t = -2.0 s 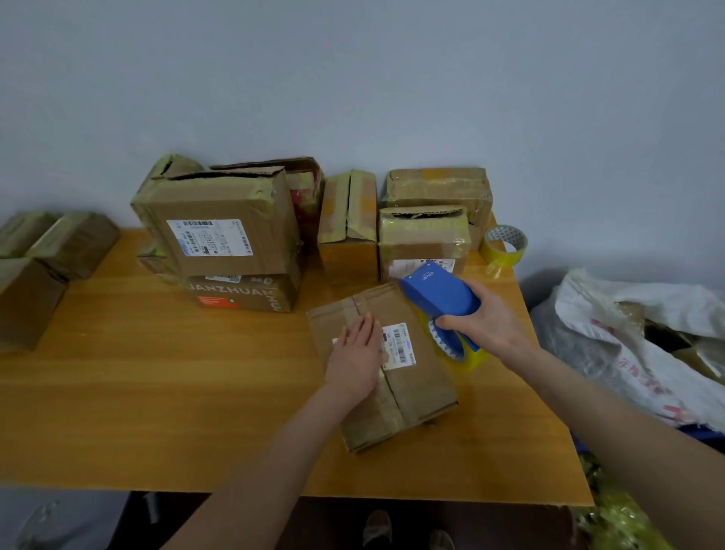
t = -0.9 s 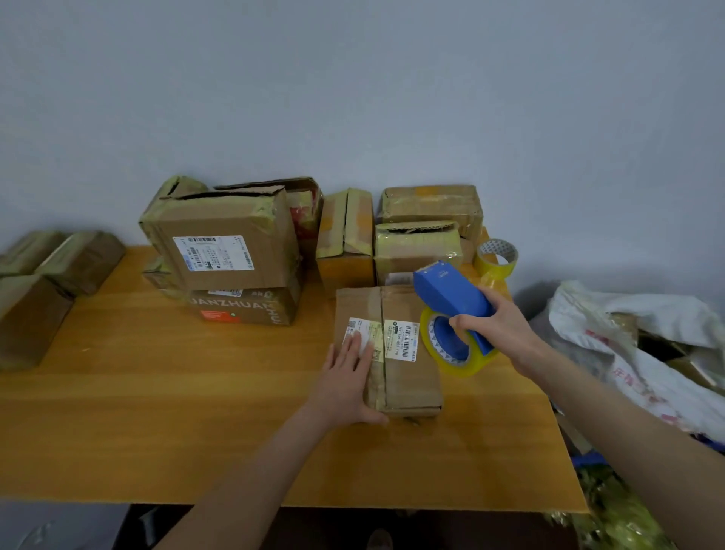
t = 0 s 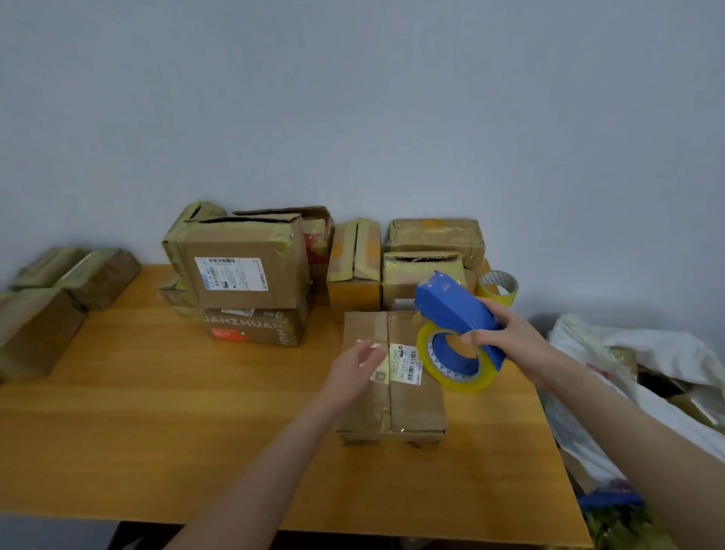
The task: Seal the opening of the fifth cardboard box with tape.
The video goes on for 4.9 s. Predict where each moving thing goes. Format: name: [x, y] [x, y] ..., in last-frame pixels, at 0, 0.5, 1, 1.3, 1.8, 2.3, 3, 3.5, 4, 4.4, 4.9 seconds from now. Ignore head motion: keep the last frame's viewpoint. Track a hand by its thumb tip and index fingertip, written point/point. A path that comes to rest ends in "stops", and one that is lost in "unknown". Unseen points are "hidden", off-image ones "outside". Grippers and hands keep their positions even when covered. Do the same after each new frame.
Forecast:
blue tape dispenser with yellow roll: [458, 331] [448, 343] [425, 379] [411, 362] [419, 365] [484, 429] [506, 427] [491, 428] [482, 425] [477, 424] [524, 432]
left hand: [390, 346]/[376, 338] [394, 325]/[403, 336] [365, 372]/[370, 374] [361, 366]/[361, 366] [355, 354]/[357, 359] [319, 404]/[318, 415] [326, 412]/[325, 424] [327, 411]/[325, 423] [314, 404]/[295, 382] [406, 452]/[405, 399] [398, 462]/[405, 398]
right hand: [455, 340]/[458, 303] [465, 366]/[440, 310] [424, 398]/[421, 353] [406, 375]/[406, 333] [419, 385]/[410, 333] [493, 453]/[466, 390] [512, 447]/[491, 389] [496, 447]/[475, 393] [481, 442]/[466, 390] [472, 444]/[456, 379] [530, 452]/[497, 392]

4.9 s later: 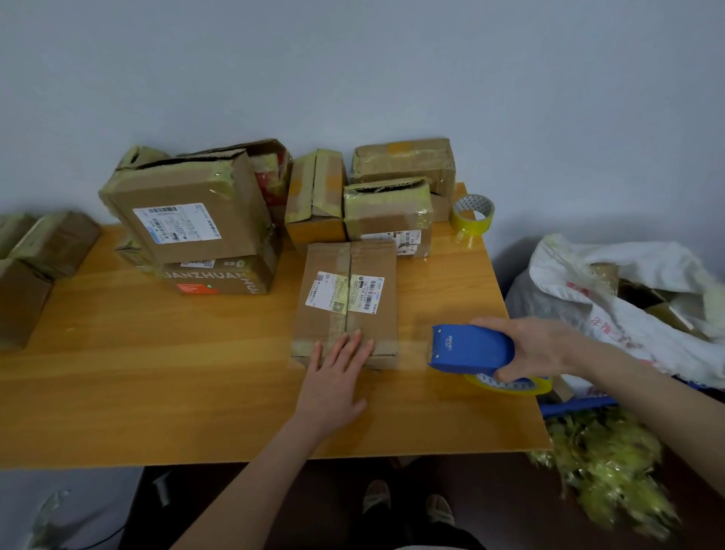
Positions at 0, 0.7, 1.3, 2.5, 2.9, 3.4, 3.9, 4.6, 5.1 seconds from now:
flat cardboard box with two white labels: [348, 303] [344, 303] [343, 302] [340, 299] [341, 300] [340, 297] [341, 295] [342, 298] [312, 315]
blue tape dispenser with yellow roll: [486, 355] [448, 358] [449, 312] [432, 311] stops
left hand: [368, 393]/[368, 333] [368, 393]/[371, 334] [372, 388]/[372, 328] [318, 339]/[292, 321] [303, 352]/[292, 339] [340, 359]/[295, 312] [311, 370]/[290, 307] [341, 371]/[325, 323] [321, 391]/[319, 332]
right hand: [491, 373]/[462, 318] [436, 366]/[423, 330] [441, 296]/[459, 297] [369, 341]/[399, 310] [381, 352]/[396, 312] [362, 358]/[381, 313] [379, 358]/[374, 306] [377, 374]/[365, 325] [353, 329]/[345, 328]

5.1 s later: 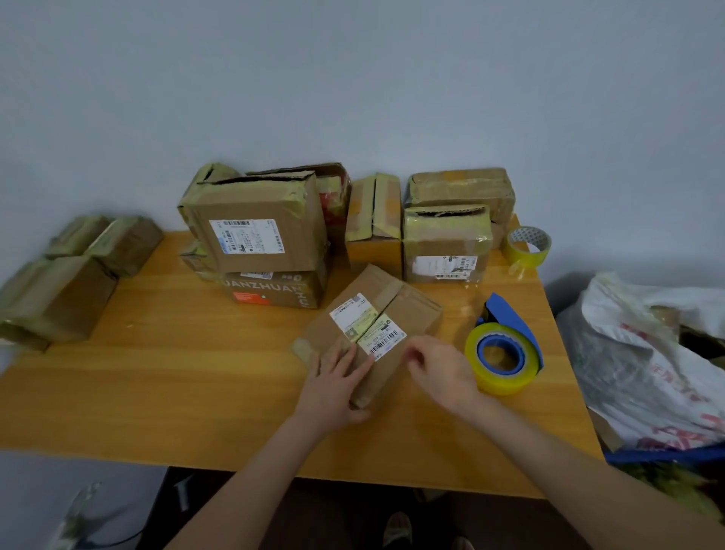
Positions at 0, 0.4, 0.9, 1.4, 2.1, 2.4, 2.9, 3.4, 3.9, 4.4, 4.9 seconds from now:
flat cardboard box with two white labels: [368, 335] [374, 346] [403, 332] [411, 317] [408, 320] [407, 326] stops
blue tape dispenser with yellow roll: [503, 347] [503, 347] [503, 347] [500, 341] [495, 340] [498, 303] [461, 328] [461, 347] [528, 364] [529, 374] [506, 377]
left hand: [372, 413]/[372, 352] [312, 373]/[293, 335] [413, 388]/[390, 328] [400, 382]/[400, 323] [399, 384]/[399, 326] [408, 297]/[387, 291] [395, 316]/[398, 318] [387, 333]/[387, 339] [337, 354]/[333, 363] [343, 360]/[341, 369] [340, 359]/[338, 366]
right hand: [412, 353]/[402, 351] [396, 352]/[417, 289] [440, 342]/[460, 341] [510, 352]/[530, 359] [483, 333]/[499, 326] [500, 324]/[497, 287] [475, 347]/[453, 305] [467, 362]/[444, 311] [535, 376]/[513, 328] [537, 394]/[511, 343] [515, 398]/[490, 352]

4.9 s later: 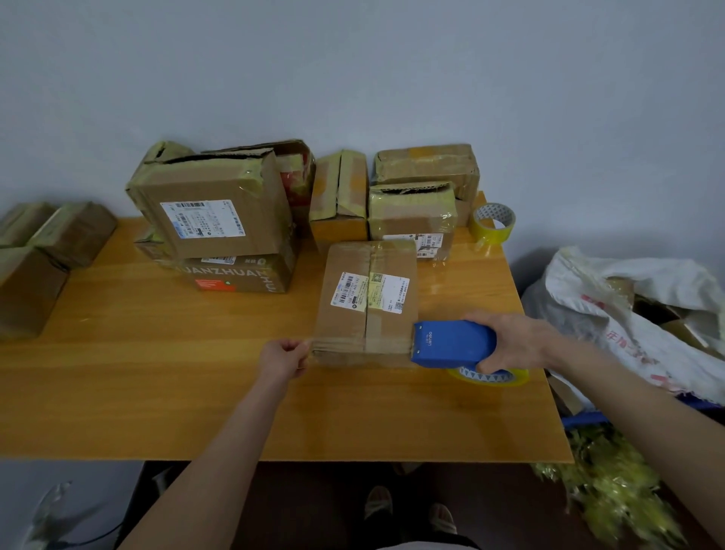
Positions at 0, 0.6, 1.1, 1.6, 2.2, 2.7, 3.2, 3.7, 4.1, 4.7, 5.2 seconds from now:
blue tape dispenser with yellow roll: [467, 350] [466, 351] [504, 357] [470, 354] [464, 311] [458, 311] [465, 309] stops
left hand: [307, 343]/[306, 350] [390, 374]/[397, 328] [384, 381]/[395, 331] [386, 382]/[398, 331] [391, 336]/[388, 311] [335, 332]/[328, 307] [367, 385]/[360, 344] [321, 344]/[319, 341] [329, 353]/[320, 343] [362, 354]/[316, 308] [332, 357]/[306, 325]
right hand: [477, 371]/[453, 328] [464, 367]/[448, 313] [515, 373]/[487, 321] [471, 366]/[449, 326] [457, 297]/[467, 288] [467, 291]/[478, 287] [378, 373]/[383, 339] [405, 340]/[417, 314] [407, 350]/[421, 313] [380, 351]/[401, 308] [397, 350]/[422, 307]

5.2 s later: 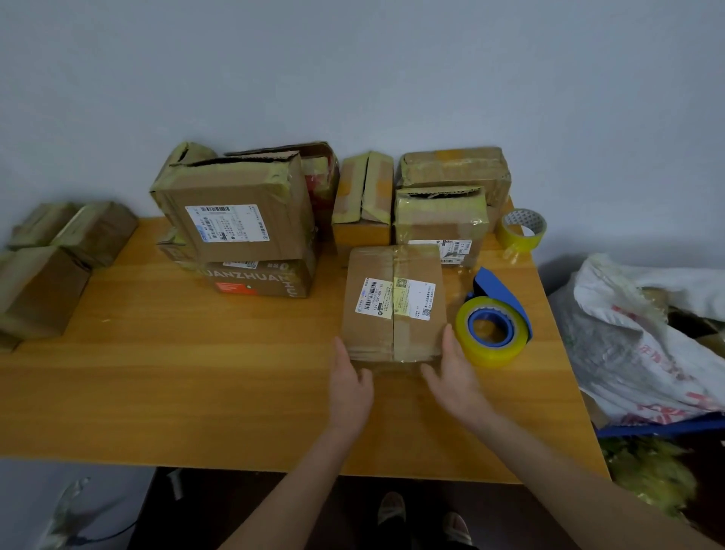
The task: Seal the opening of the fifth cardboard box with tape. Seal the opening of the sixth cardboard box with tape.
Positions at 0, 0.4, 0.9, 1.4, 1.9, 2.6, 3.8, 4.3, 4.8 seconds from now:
flat cardboard box with two white labels: [394, 306] [395, 305] [396, 307] [354, 295] [208, 296] [57, 229] [19, 218] stops
left hand: [358, 368]/[330, 334] [354, 343]/[347, 340] [354, 325]/[336, 318] [300, 343]/[292, 323] [128, 372]/[115, 351] outside [39, 212]/[43, 191] [138, 179]/[142, 160] [158, 175]/[138, 161]
right hand: [425, 363]/[451, 318] [414, 348]/[453, 314] [415, 336]/[432, 329] [378, 352]/[397, 328] [228, 360]/[248, 326] [28, 265]/[53, 248] [61, 215]/[75, 193] [191, 191]/[205, 174] [272, 177]/[313, 168]

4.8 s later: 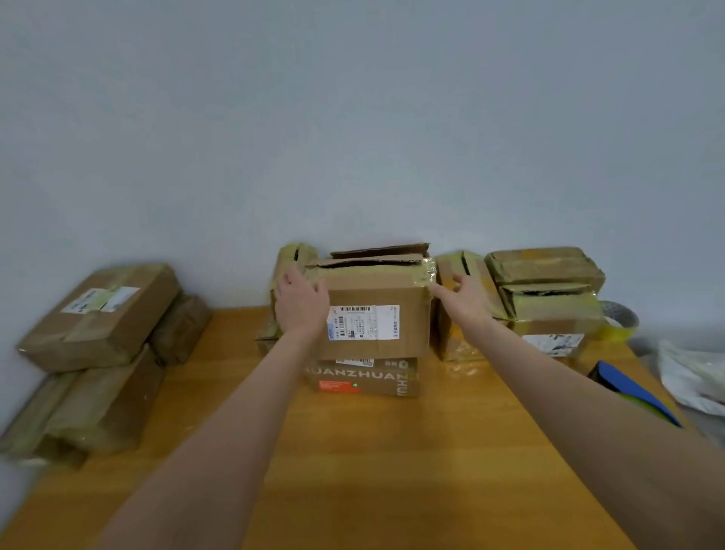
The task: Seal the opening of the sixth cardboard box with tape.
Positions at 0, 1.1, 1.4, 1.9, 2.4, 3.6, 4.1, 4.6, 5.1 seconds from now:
blue tape dispenser with yellow roll: [634, 395] [634, 395] [634, 395] [634, 395] [634, 395] [645, 406] [581, 360] [576, 366] [570, 366]
large cardboard box with white side label: [362, 308] [546, 396] [547, 420] [553, 420] [560, 422] [587, 420] [580, 428] stops
left hand: [316, 280]/[292, 266] [491, 377]/[467, 363] [487, 420]/[464, 400] [528, 419]/[498, 380] [581, 426]/[538, 378] [576, 426]/[514, 385] [540, 415]/[510, 385] [493, 340]/[493, 360] [489, 349]/[504, 356]
right hand: [428, 282]/[455, 272] [612, 378]/[602, 362] [614, 412]/[611, 377] [609, 413]/[591, 365] [609, 412]/[586, 380] [642, 399]/[650, 392] [609, 378]/[580, 333] [614, 387]/[565, 342] [598, 388]/[564, 346]

